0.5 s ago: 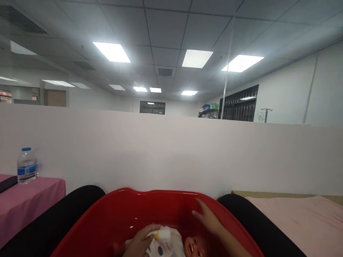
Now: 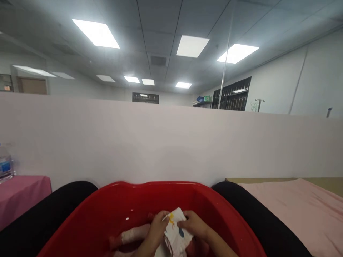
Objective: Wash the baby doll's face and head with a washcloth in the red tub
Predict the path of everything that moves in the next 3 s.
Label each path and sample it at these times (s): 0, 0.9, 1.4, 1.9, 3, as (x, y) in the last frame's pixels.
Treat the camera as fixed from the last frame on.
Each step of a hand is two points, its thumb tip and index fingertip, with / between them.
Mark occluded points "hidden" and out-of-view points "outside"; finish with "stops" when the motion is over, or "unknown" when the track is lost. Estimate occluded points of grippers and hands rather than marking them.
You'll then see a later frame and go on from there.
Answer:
white patterned washcloth: (176, 231) (185, 216) (184, 217) (183, 216) (187, 211)
baby doll with white body: (155, 244) (160, 247) (158, 246) (159, 239) (163, 224)
left hand: (170, 215)/(172, 217) outside/(179, 254) outside outside (165, 220)/(173, 209)
right hand: (177, 227)/(174, 222) (188, 207)/(185, 210) (186, 210)/(184, 212) (187, 212)/(184, 212) (187, 206)/(187, 207)

